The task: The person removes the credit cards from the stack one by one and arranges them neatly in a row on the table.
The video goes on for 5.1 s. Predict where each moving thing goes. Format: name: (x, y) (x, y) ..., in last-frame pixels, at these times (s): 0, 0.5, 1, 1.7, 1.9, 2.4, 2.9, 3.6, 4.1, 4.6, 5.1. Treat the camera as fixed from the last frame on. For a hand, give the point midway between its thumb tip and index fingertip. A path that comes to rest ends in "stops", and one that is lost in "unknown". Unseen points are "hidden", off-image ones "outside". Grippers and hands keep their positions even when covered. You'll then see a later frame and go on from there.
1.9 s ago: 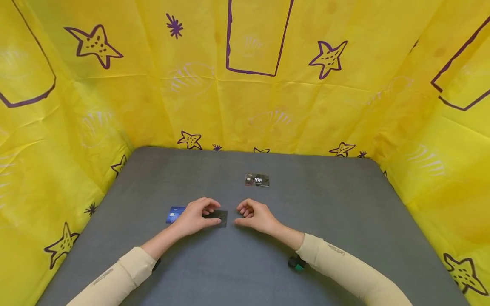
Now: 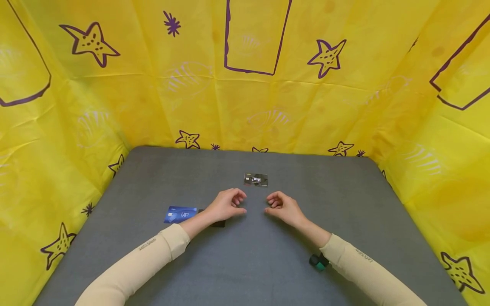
left hand: (243, 206) (243, 201) (244, 192) (244, 183) (243, 182) stops
right hand: (263, 207) (266, 202) (267, 194) (265, 186) (265, 184) (263, 182) stops

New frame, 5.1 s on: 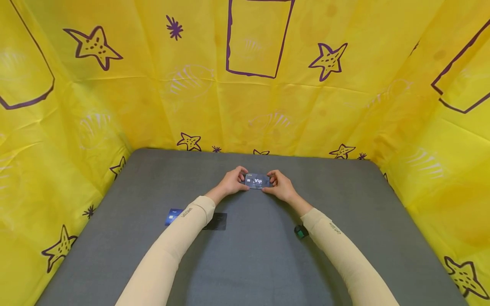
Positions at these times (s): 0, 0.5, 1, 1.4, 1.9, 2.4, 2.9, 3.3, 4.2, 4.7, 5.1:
dark gray VIP card: (257, 181) (257, 180) (257, 181) (256, 183) (255, 188) (255, 193) (255, 198) (254, 203) (249, 214) (245, 219) (242, 222)
left hand: (245, 181) (245, 181) (244, 183) (244, 184) (242, 189) (242, 194) (242, 199) (241, 204) (235, 216) (231, 222) (229, 225)
right hand: (263, 183) (262, 183) (262, 183) (261, 186) (260, 191) (261, 196) (261, 202) (260, 207) (256, 217) (252, 223) (249, 226)

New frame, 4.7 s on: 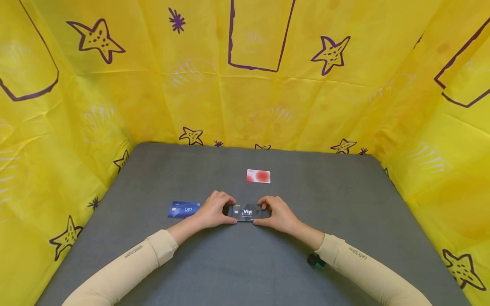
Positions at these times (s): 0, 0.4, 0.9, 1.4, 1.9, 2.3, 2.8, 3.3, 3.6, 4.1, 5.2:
left hand: (233, 215) (230, 218) (229, 218) (229, 218) (229, 218) (229, 218) (229, 218) (229, 217) (231, 215) (236, 211) (246, 199)
right hand: (253, 216) (251, 219) (250, 220) (250, 220) (250, 220) (250, 220) (250, 220) (250, 218) (251, 218) (252, 214) (261, 203)

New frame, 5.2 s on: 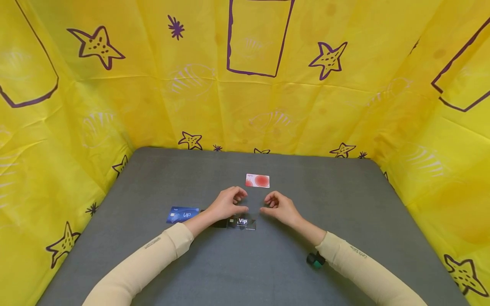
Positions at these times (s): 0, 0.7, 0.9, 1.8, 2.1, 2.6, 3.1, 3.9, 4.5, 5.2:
left hand: (245, 204) (247, 195) (247, 192) (247, 184) (246, 183) stops
right hand: (261, 208) (263, 199) (264, 196) (266, 187) (266, 184) stops

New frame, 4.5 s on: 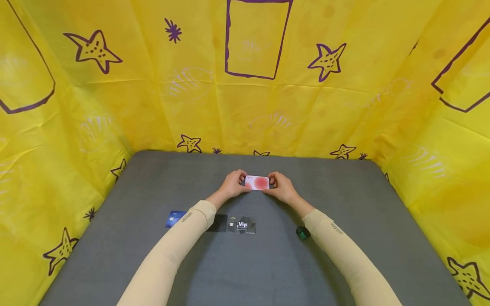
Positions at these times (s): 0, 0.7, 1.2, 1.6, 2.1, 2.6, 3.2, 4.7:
white and red card: (257, 183) (257, 182) (257, 183) (258, 184) (260, 189) (263, 195) (265, 202) (272, 219)
left hand: (246, 184) (246, 183) (245, 183) (246, 185) (248, 189) (250, 196) (252, 204) (257, 222)
right hand: (263, 186) (263, 185) (263, 185) (264, 186) (267, 191) (270, 197) (272, 205) (279, 224)

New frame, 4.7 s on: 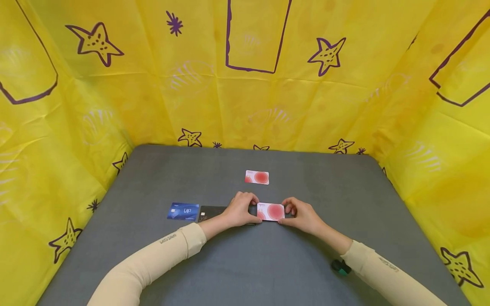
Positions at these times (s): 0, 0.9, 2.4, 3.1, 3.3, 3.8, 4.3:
right hand: (278, 216) (279, 223) (279, 222) (277, 219) (276, 217) (272, 213) (270, 208)

